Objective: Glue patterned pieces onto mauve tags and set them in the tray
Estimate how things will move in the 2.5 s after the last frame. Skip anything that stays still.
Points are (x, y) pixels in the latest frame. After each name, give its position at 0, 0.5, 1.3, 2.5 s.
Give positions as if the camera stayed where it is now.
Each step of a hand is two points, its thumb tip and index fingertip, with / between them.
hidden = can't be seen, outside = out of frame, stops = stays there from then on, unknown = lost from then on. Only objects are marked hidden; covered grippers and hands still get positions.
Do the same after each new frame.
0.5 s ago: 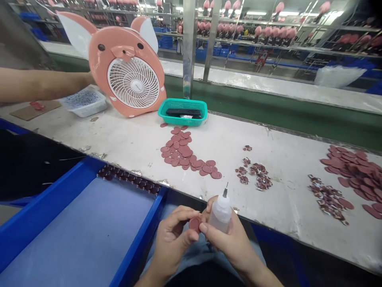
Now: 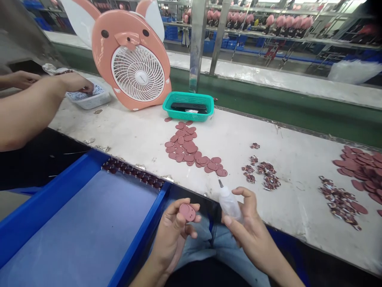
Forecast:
clear plastic glue bottle: (230, 206) (266, 252) (257, 250) (257, 245)
plain mauve oval tag: (187, 212) (194, 215) (194, 218) (194, 219)
left hand: (184, 212)/(188, 201) (188, 216)/(196, 203) (191, 219)/(197, 208) (191, 220)/(196, 209)
right hand: (226, 211)/(230, 192) (267, 271)/(247, 221) (246, 256)/(239, 221) (248, 250)/(244, 217)

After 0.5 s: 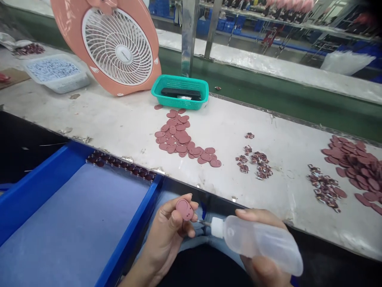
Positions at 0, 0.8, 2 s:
clear plastic glue bottle: (258, 242) (249, 240) (249, 236)
right hand: (261, 266)/(240, 214) (239, 251)/(232, 215) (241, 245)/(237, 211)

